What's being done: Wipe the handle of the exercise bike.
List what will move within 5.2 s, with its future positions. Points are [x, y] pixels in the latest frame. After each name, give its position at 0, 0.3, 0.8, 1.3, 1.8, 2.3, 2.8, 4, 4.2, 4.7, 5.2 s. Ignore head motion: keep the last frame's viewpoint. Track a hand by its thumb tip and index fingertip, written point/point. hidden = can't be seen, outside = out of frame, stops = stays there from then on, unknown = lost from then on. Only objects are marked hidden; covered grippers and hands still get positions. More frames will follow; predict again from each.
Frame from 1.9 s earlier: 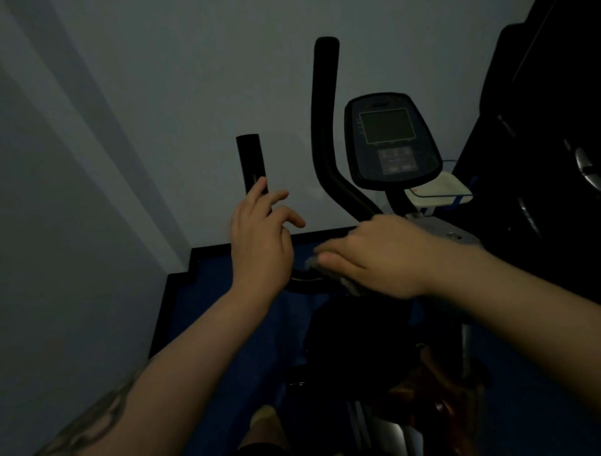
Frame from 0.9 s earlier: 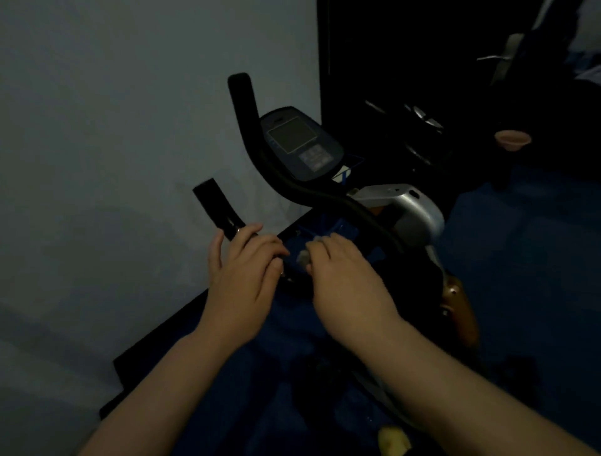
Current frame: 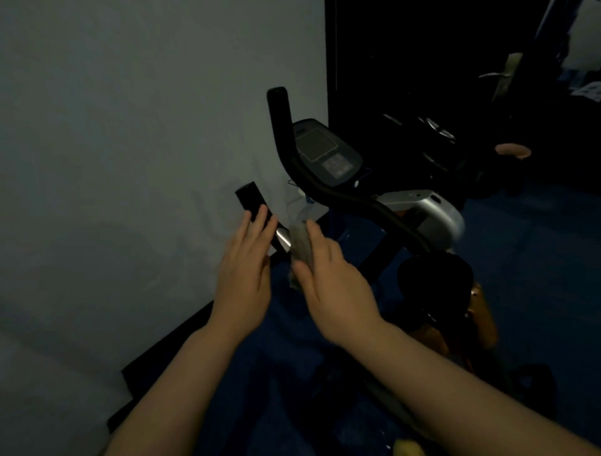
gray cleaning cloth: [300, 248] [266, 215] [264, 213] [244, 180] [261, 206] [237, 194] [240, 196] [350, 274] [366, 263] [410, 230] [417, 209]
left hand: [261, 256]/[271, 212] [234, 231]/[245, 192] [232, 228]/[240, 187] [245, 225]/[239, 186] [262, 222]/[242, 191] [221, 204]/[216, 189] [225, 198]/[237, 187] [320, 246]/[325, 236] [330, 240]/[339, 230] [395, 219]/[390, 208] [390, 229]/[376, 218]
right hand: [293, 259]/[308, 215] [258, 227]/[277, 189] [253, 222]/[261, 185] [247, 168]/[232, 186] [253, 213]/[247, 210] [237, 209]/[224, 198] [235, 198]/[244, 175] [355, 268]/[340, 266] [372, 260]/[351, 257] [417, 226]/[401, 212] [417, 196]/[409, 181]

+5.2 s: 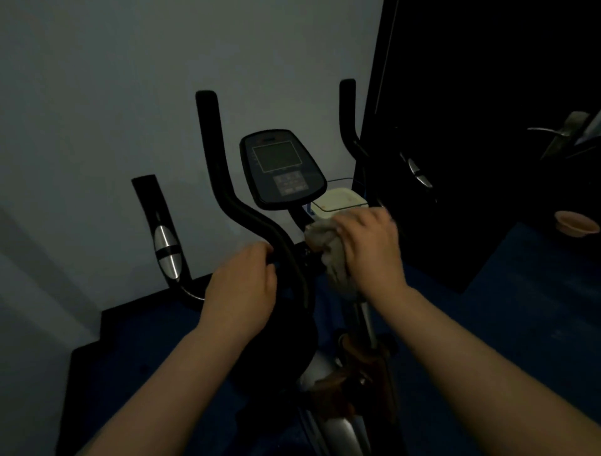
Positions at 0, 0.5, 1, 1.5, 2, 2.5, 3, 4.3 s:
gray cleaning cloth: [332, 250] [346, 250] [319, 242] [311, 234] [338, 250] [318, 242] [322, 240] [313, 238]
left hand: [272, 261]/[272, 246] [296, 240]/[277, 208] [300, 243]/[281, 214] stops
right hand: [335, 237]/[334, 219] [349, 255]/[364, 231] [321, 226]/[324, 236] [313, 228]/[317, 229] [344, 265]/[352, 237] [329, 229]/[330, 234] [333, 241]/[333, 241] [320, 224]/[323, 233]

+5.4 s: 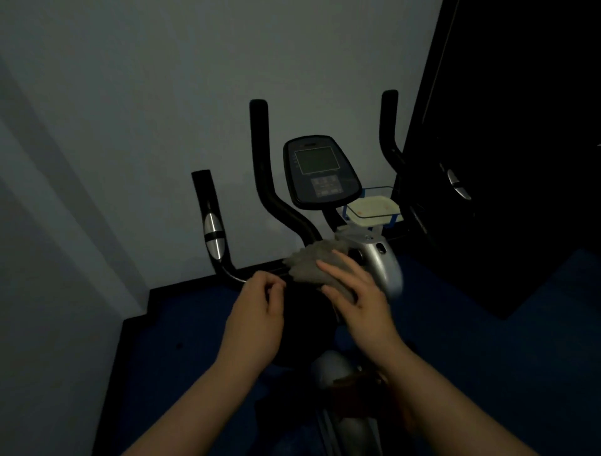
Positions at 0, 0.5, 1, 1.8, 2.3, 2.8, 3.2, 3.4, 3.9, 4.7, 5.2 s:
gray cleaning cloth: [317, 262] [303, 307] [311, 304] [301, 297] [306, 304] [308, 302] [307, 286] [280, 293] [281, 302] [336, 235] [303, 236]
left hand: [280, 279]/[288, 283] [269, 284]/[280, 301] [267, 285]/[281, 300] [266, 284]/[280, 297] [266, 285]/[281, 295] [264, 283]/[281, 291] [255, 279]/[284, 286] [245, 275]/[284, 286] [249, 275]/[281, 288] [268, 236]/[280, 239] [279, 236]/[282, 247]
right hand: [323, 287]/[317, 260] [307, 302]/[305, 278] [310, 305]/[325, 300] [311, 278]/[328, 280] [312, 302]/[326, 302] [316, 299]/[328, 282] [313, 278]/[319, 265] [278, 335]/[280, 320] [295, 317]/[293, 303] [341, 225]/[346, 224] [301, 254]/[298, 217]

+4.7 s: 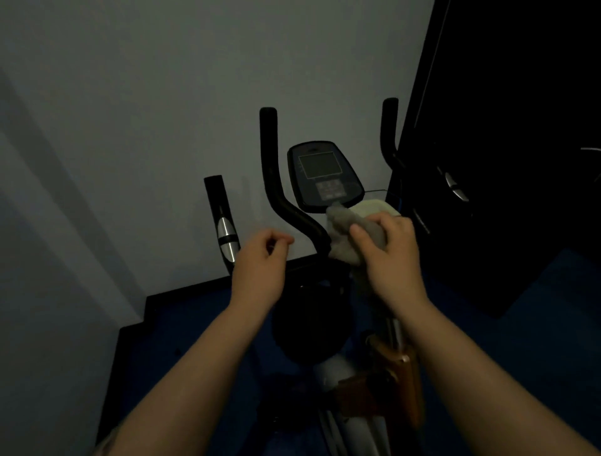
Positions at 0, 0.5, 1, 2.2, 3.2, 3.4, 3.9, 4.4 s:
gray cleaning cloth: [349, 235] [314, 237] [307, 220] [276, 177] [260, 118] [268, 155] [274, 216] [261, 253]
left hand: [283, 238]/[295, 240] [290, 237]/[294, 249] [287, 233]/[295, 241] [241, 178]/[248, 176] [239, 168]/[249, 167] [226, 168]/[236, 166] [222, 174]/[235, 170] [232, 203]/[250, 211]
right hand: [353, 226]/[358, 225] [313, 254]/[309, 219] [307, 220]/[304, 197] [270, 178]/[274, 169] [258, 138]/[259, 105] [266, 172]/[256, 152] [276, 240]/[261, 211] [248, 278]/[254, 262]

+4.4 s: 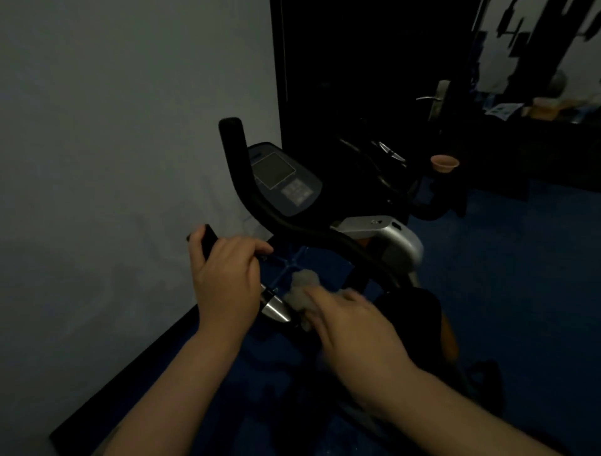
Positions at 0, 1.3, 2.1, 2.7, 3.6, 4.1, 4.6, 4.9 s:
gray cleaning cloth: [305, 292] [230, 255] [269, 282] [345, 293] [292, 299] [281, 311] [255, 288] [256, 286]
left hand: [240, 252]/[262, 252] [179, 246]/[201, 215] [261, 237]/[241, 249] [267, 274]/[243, 289] [279, 272]/[250, 289] [279, 260]/[256, 280] [236, 217]/[249, 225] [235, 216]/[253, 227]
right hand: [310, 327]/[303, 307] [243, 236]/[241, 256] [253, 295]/[261, 274] [332, 294]/[363, 299] [303, 290]/[304, 281] [256, 317]/[278, 292] [225, 276]/[241, 264] [232, 275]/[246, 277]

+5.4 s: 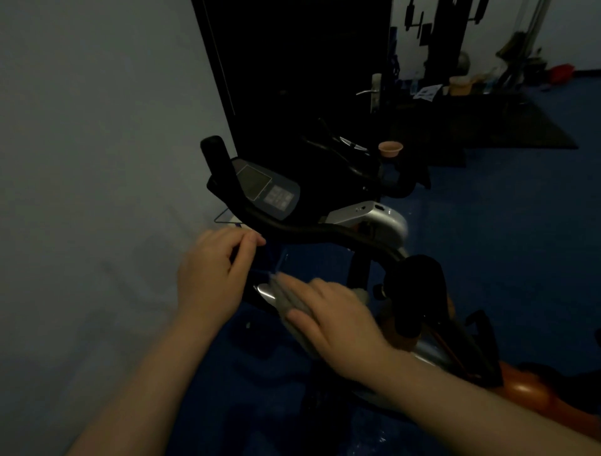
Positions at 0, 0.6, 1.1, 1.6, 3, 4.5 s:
gray cleaning cloth: [294, 308] [289, 297] [309, 312] [412, 232] [407, 280] [412, 271]
left hand: [248, 229]/[262, 239] [253, 242]/[257, 254] [270, 268]/[274, 266] [379, 257]/[385, 250] [370, 277]/[373, 265] [382, 286]/[389, 276]
right hand: [287, 308]/[277, 272] [285, 291]/[287, 300] [310, 314]/[306, 298] [412, 243]/[398, 218] [417, 289]/[399, 277] [411, 281]/[388, 266]

